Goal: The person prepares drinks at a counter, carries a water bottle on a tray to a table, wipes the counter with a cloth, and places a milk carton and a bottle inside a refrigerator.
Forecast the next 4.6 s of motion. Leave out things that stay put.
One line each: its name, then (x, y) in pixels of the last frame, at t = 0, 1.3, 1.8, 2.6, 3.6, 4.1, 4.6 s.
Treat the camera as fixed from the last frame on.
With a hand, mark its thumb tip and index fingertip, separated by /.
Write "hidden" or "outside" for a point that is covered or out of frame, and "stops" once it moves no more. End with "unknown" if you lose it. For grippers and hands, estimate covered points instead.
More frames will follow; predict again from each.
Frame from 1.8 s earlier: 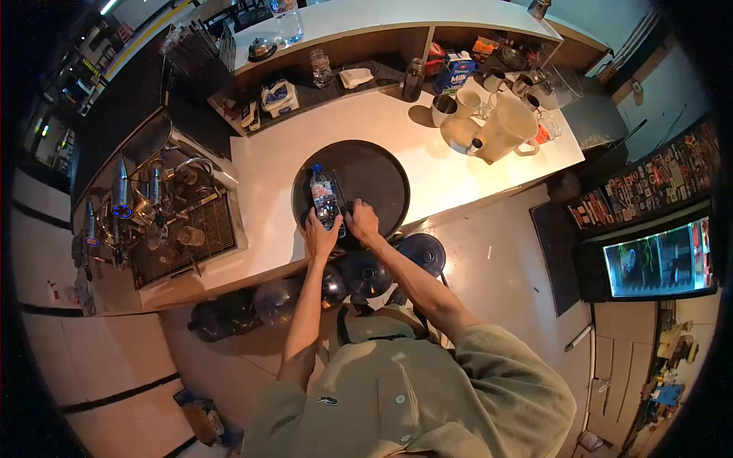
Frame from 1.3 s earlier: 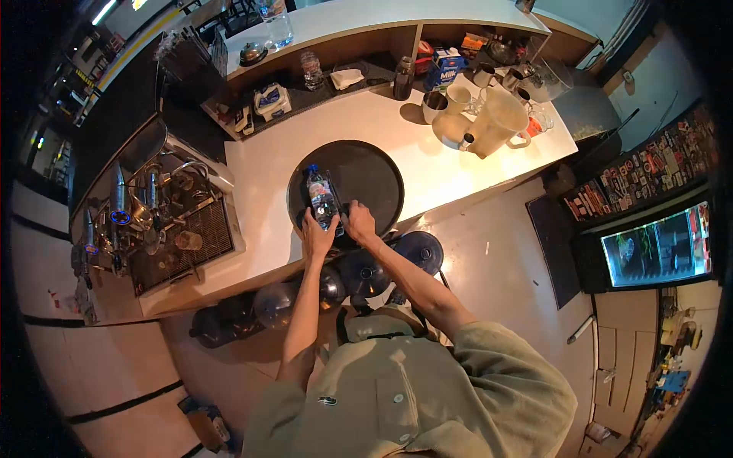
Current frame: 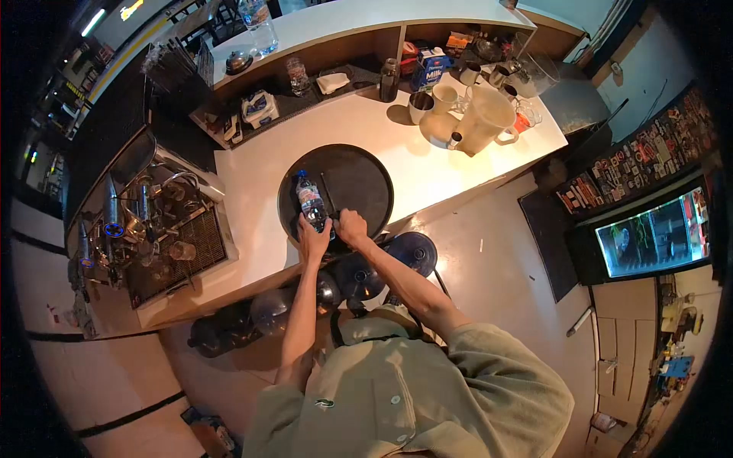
round black serving tray: (337, 196) (347, 210) (349, 214) (349, 213) (328, 296) (319, 419) outside
water bottle with blue cap: (312, 204) (322, 220) (324, 226) (314, 231) (301, 334) (311, 448) outside
wrapped drinking straw: (329, 199) (344, 215) (346, 218) (345, 219) (328, 307) (321, 427) outside
left hand: (329, 219)/(299, 212) (320, 226)/(300, 219) (323, 228)/(300, 225) (311, 230)/(290, 229) (297, 343)/(282, 336) (311, 456)/(300, 451) outside
right hand: (335, 221)/(344, 220) (399, 196)/(402, 195) (405, 196)/(407, 193) (411, 184)/(410, 182) (389, 241)/(388, 240) (342, 370)/(340, 363) (288, 428)/(283, 419)

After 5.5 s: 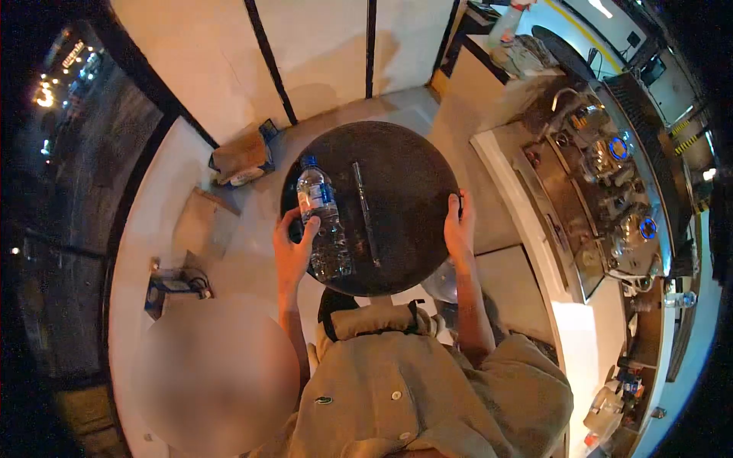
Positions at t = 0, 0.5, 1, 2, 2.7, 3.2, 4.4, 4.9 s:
round black serving tray: (370, 208) (339, 84) (367, 26) (474, 20) (546, 25) (568, 20) (592, 29) (604, 39)
water bottle with blue cap: (324, 220) (305, 84) (343, 19) (463, 11) (536, 17) (559, 12) (586, 23) (599, 34)
wrapped drinking straw: (366, 214) (336, 87) (364, 27) (471, 20) (544, 24) (566, 19) (591, 28) (603, 38)
left hand: (315, 217)/(306, 211) (300, 78)/(292, 81) (340, 14)/(336, 18) (462, 7)/(461, 11) (536, 13)/(533, 15) (559, 10)/(556, 11) (586, 22)/(585, 22) (599, 32)/(598, 32)
right hand: (455, 195)/(453, 192) (408, 87)/(412, 90) (418, 38)/(422, 46) (497, 39)/(496, 43) (565, 41)/(563, 44) (585, 36)/(583, 38) (602, 39)/(601, 40) (613, 48)/(612, 49)

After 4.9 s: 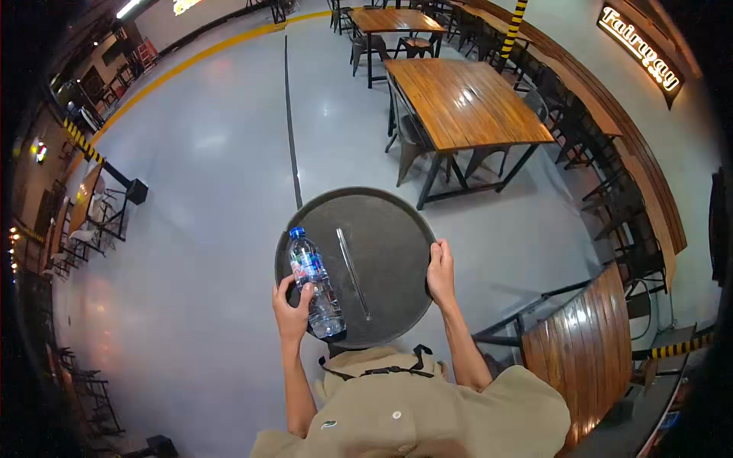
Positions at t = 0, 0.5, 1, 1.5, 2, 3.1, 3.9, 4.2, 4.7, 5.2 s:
round black serving tray: (356, 267) (333, 98) (323, 42) (318, 19) (320, 7) outside outside (346, 1) stops
water bottle with blue cap: (316, 284) (305, 97) (306, 42) (305, 17) (310, 6) outside outside stops
wrapped drinking straw: (354, 274) (329, 90) (321, 35) (316, 14) (319, 3) outside outside stops
left hand: (309, 286)/(299, 280) (302, 87)/(296, 90) (304, 34)/(300, 37) (304, 11)/(301, 15) (309, 2)/(307, 4) outside outside outside stops
right hand: (436, 245)/(431, 249) (383, 82)/(380, 86) (356, 27)/(356, 31) (341, 8)/(341, 12) outside/(338, 1) outside outside outside outside outside

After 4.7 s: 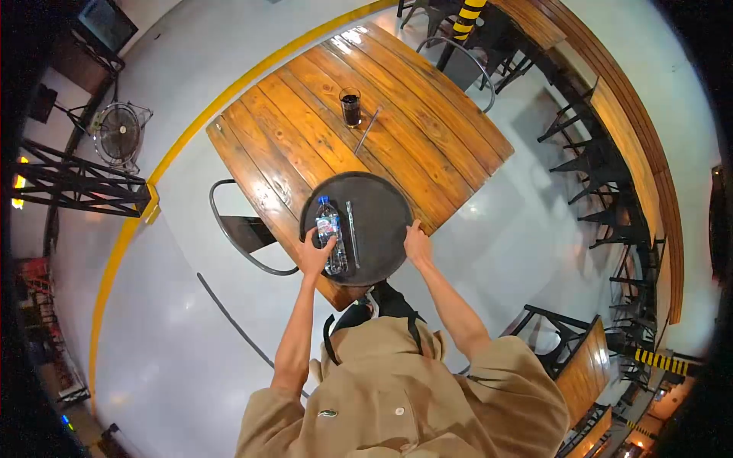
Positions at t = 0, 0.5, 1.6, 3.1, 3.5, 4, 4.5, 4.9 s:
round black serving tray: (356, 228) (357, 229) (357, 229) (357, 229) (357, 229) (359, 230) (391, 263) (461, 352)
water bottle with blue cap: (331, 236) (334, 233) (345, 225) (396, 131) (397, 129) (397, 138) stops
wrapped drinking straw: (353, 235) (355, 234) (416, 165) (423, 163) stops
left hand: (334, 239)/(318, 229) (342, 238)/(316, 228) (356, 232)/(324, 215) (402, 140)/(391, 124) (404, 143)/(391, 123) (318, 222)/(306, 208) (339, 242)/(337, 237) (459, 312)/(461, 300)
right hand: (408, 228)/(419, 220) (358, 236)/(368, 230) (412, 163)/(417, 169) (411, 226)/(420, 219) (412, 225)/(420, 218) (409, 228)/(415, 222) (455, 268)/(452, 269) (495, 392)/(490, 389)

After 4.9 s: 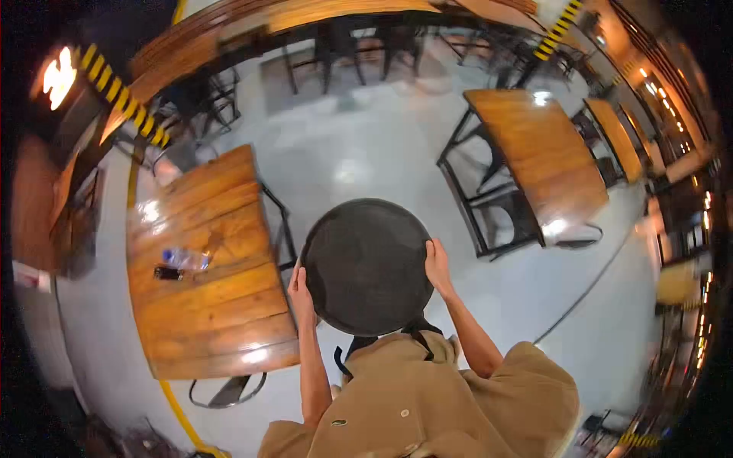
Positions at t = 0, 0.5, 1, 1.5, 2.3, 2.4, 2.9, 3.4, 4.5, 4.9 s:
round black serving tray: (368, 267) (517, 295) (542, 288) (602, 264) (640, 222) (646, 215) (656, 201) (662, 187) (669, 171) (671, 166)
left hand: (301, 268)/(302, 258) (481, 256)/(476, 250) (532, 239)/(531, 238) (601, 222)/(598, 223) (641, 196)/(637, 195) (647, 190)/(644, 189) (656, 182)/(654, 182) (661, 172)/(659, 171) (668, 160)/(667, 160) (670, 156)/(668, 155)
right hand: (430, 241)/(429, 245) (561, 311)/(555, 311) (572, 319)/(565, 319) (619, 296)/(612, 296) (651, 242)/(647, 243) (655, 236)/(651, 237) (664, 219)/(661, 219) (668, 201)/(666, 201) (674, 181)/(673, 181) (676, 174)/(675, 175)

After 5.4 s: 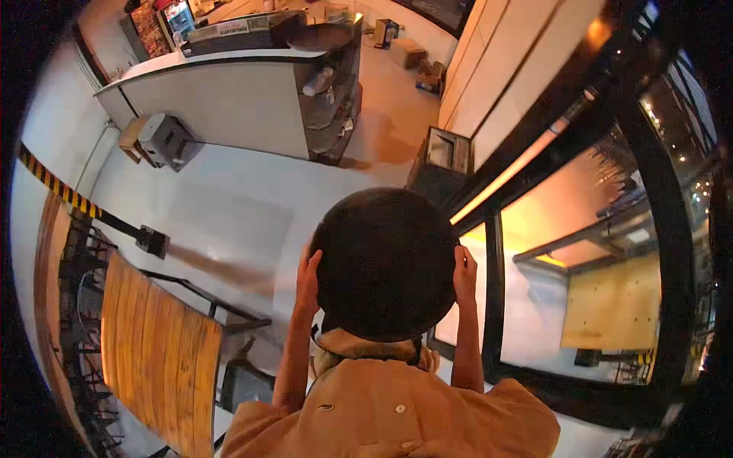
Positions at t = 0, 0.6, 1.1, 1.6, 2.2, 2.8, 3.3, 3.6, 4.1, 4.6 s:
round black serving tray: (385, 264) (381, 103) (375, 58) (323, 46) (308, 54) (322, 36) stops
spray bottle with red and white trigger: hidden (352, 4) (352, 4) (352, 4) (352, 4) (356, 1) (373, 4) (379, 20) (370, 57) (353, 72)
crumpled greenish cloth: hidden (337, 17) (337, 17) (337, 17) (337, 17) (339, 18) (354, 6) (372, 18) (361, 73) (350, 89)
left hand: (320, 248)/(321, 231) (336, 61)/(338, 62) (345, 31)/(339, 38) (302, 33)/(295, 38) (295, 40)/(288, 41) (350, 15)/(346, 8) (358, 3)/outside (377, 14)/(374, 8) (364, 64)/(360, 66) (348, 80)/(344, 80)
right hand: (459, 245)/(451, 250) (430, 76)/(430, 84) (412, 29)/(410, 34) (348, 16)/(348, 19) (342, 14)/(342, 14) (356, 1)/outside (374, 4)/(371, 1) (381, 20)/(376, 19) (371, 49)/(366, 55) (353, 70)/(351, 68)

